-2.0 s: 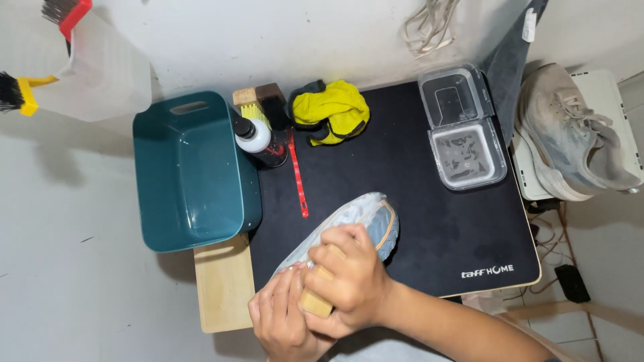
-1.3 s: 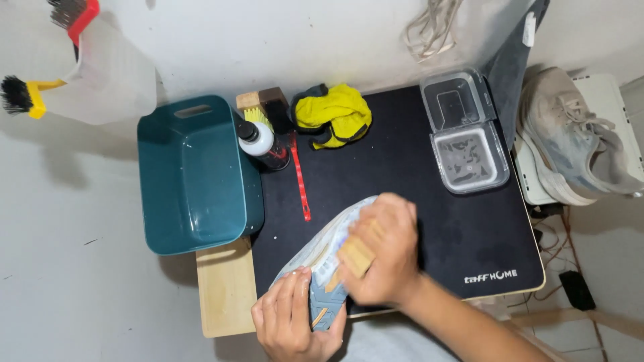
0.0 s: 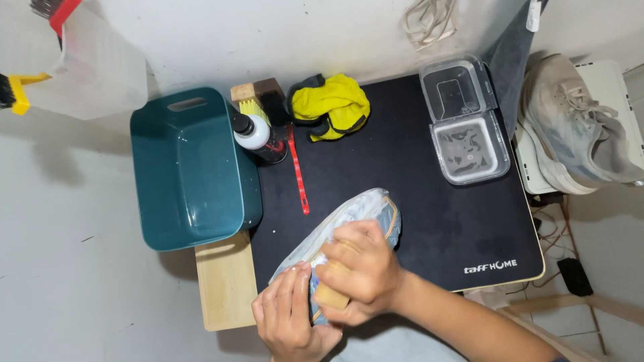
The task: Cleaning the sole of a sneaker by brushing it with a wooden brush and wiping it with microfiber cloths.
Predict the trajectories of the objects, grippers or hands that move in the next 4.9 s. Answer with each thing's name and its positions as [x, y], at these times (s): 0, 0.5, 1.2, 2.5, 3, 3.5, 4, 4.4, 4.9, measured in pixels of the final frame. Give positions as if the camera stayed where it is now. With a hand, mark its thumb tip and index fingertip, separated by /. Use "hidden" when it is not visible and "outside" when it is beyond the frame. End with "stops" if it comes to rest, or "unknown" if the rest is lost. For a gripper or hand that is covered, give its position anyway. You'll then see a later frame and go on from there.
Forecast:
sneaker with blue-grey and orange sole: [327, 236] [328, 255] [326, 254] [331, 257] [332, 259] [322, 240] [320, 239] [322, 240] [329, 256]
wooden brush with blue-white bristles: [336, 282] [374, 211] [355, 274] [383, 221] [387, 217] [336, 280] [333, 279] [333, 281] [366, 215]
left hand: [328, 299]/[305, 271] [338, 288]/[306, 270] [334, 299]/[307, 272] [340, 292]/[308, 274] [339, 294]/[308, 273] [333, 298]/[307, 271] [326, 299]/[304, 269] [324, 297]/[305, 274] [339, 290]/[306, 272]
right hand: [319, 288]/[324, 263] [348, 224]/[356, 208] [341, 279]/[344, 257] [354, 233]/[365, 218] [359, 220]/[367, 212] [324, 274]/[335, 256] [318, 282]/[321, 262] [317, 282]/[320, 262] [339, 226]/[347, 212]

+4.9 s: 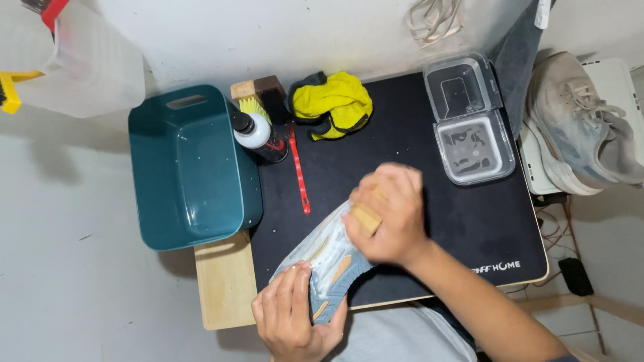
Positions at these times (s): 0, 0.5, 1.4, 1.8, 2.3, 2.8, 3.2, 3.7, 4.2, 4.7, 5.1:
sneaker with blue-grey and orange sole: [330, 254] [333, 254] [325, 257] [326, 260] [324, 239] [322, 255] [321, 256] [323, 261] [329, 260] [313, 261] [319, 263]
wooden brush with blue-white bristles: [368, 213] [389, 194] [357, 245] [362, 240] [333, 292] [350, 270] [347, 278] [371, 223] [380, 200] [344, 257] [360, 242]
left hand: [341, 289]/[307, 270] [340, 288]/[307, 271] [334, 293]/[308, 271] [335, 293]/[308, 272] [320, 306]/[307, 272] [325, 300]/[304, 272] [321, 303]/[304, 273] [335, 293]/[302, 273] [336, 294]/[303, 273] [327, 298]/[300, 273] [331, 297]/[299, 274]
right hand: [341, 225]/[350, 210] [360, 199]/[370, 193] [339, 238]/[346, 224] [343, 234]/[351, 222] [321, 293]/[327, 270] [333, 276]/[339, 257] [328, 281]/[335, 265] [343, 234]/[353, 220] [351, 206]/[359, 199] [326, 251]/[337, 237] [337, 235]/[350, 225]

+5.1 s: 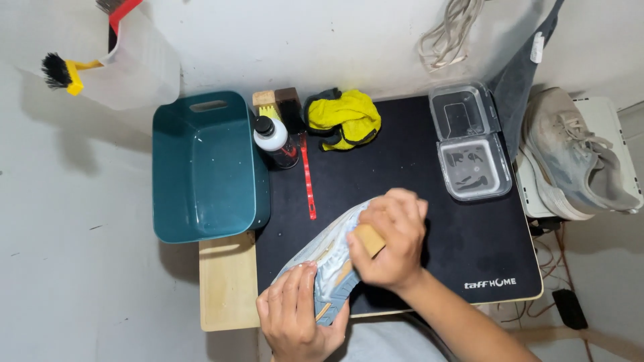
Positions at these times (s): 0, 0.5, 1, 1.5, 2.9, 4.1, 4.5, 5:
sneaker with blue-grey and orange sole: [330, 257] [343, 253] [346, 273] [345, 286] [334, 280] [328, 293] [331, 279] [329, 270]
wooden brush with blue-white bristles: [371, 237] [449, 254] [475, 256] [477, 255] hidden hidden [495, 250] [495, 250]
yellow and grey microfiber cloth: [343, 119] [343, 119] [343, 119] [343, 119] [339, 116] hidden [391, 245] [388, 230]
left hand: [340, 290]/[312, 266] [343, 290]/[310, 266] [341, 305]/[309, 281] [341, 316]/[307, 291] [336, 313]/[303, 283] [328, 327]/[296, 299] [336, 311]/[304, 282] [332, 299]/[304, 276]
right hand: [351, 230]/[362, 222] [495, 242]/[445, 249] [462, 281]/[481, 261] [479, 279]/[487, 264] [364, 137]/[365, 128] unknown

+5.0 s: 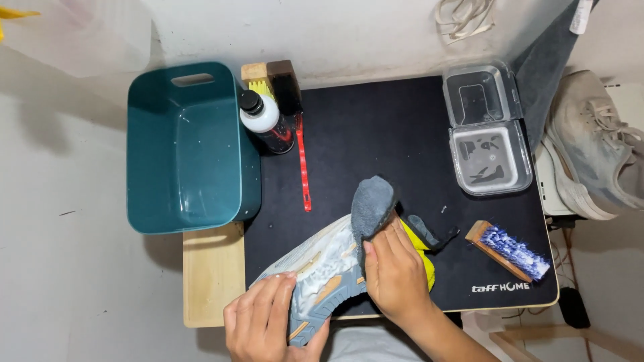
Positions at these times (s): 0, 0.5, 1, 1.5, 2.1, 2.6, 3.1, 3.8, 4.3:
sneaker with blue-grey and orange sole: [320, 274] [326, 271] [325, 274] [327, 267] [309, 306] [353, 231] [314, 266] [303, 247] [302, 271]
yellow and grey microfiber cloth: [390, 229] [406, 247] [394, 235] [413, 248] [356, 267] [341, 285] [342, 302] [336, 276] [348, 282]
left hand: [322, 307]/[292, 280] [325, 305]/[290, 276] [327, 301]/[291, 273] [327, 303]/[291, 274] [325, 310]/[286, 283] [309, 321]/[286, 292] [291, 309]/[281, 276] [311, 313]/[278, 273] [304, 315]/[277, 275]
right hand: [371, 247]/[366, 224] [412, 266]/[409, 257] [383, 243]/[376, 214] [439, 263]/[429, 269] [339, 301]/[320, 283] [312, 332]/[292, 312] [346, 332]/[327, 326] [313, 299]/[333, 294] [342, 301]/[357, 306]

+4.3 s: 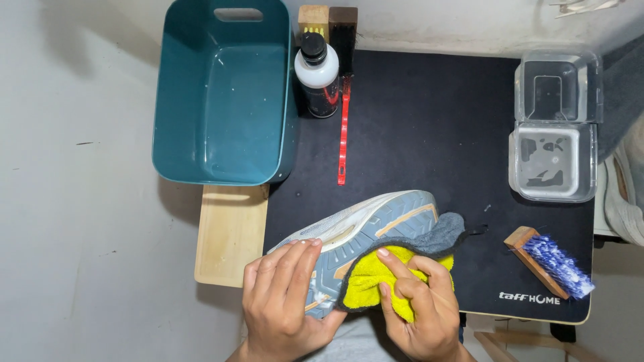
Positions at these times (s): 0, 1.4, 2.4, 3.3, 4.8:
sneaker with blue-grey and orange sole: [344, 246] [339, 246] [360, 274] [361, 271] [321, 264]
yellow and grey microfiber cloth: [397, 267] [407, 238] [499, 286] [477, 274] [377, 277]
left hand: [340, 293]/[317, 246] [350, 288]/[320, 246] [389, 355]/[362, 309] [368, 325]/[353, 267] outside/[288, 234]
right hand: [379, 285]/[395, 292] [377, 251]/[386, 237] [530, 324]/[514, 270] [518, 237]/[487, 252] [324, 340]/[316, 320]

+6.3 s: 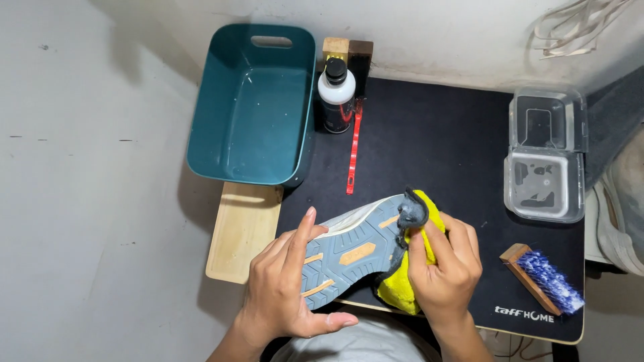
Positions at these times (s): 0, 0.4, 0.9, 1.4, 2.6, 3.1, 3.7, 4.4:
sneaker with blue-grey and orange sole: [347, 251] [347, 257] [349, 252] [348, 264] [376, 247] [381, 244] stops
yellow and grey microfiber cloth: [413, 249] [392, 238] [401, 248] [441, 184] [431, 104] stops
left hand: [358, 320]/[310, 212] [362, 316]/[317, 216] [363, 313]/[317, 217] [359, 312]/[313, 226] [367, 290]/[331, 223] [367, 287]/[334, 222] [396, 278]/[373, 216] [390, 275]/[371, 219]
right hand: [422, 228]/[422, 219] [393, 225]/[392, 197] [388, 187]/[387, 189] [478, 121]/[481, 124] [430, 265]/[438, 237] [435, 266]/[445, 250] [440, 265]/[446, 254] [443, 267]/[447, 256]

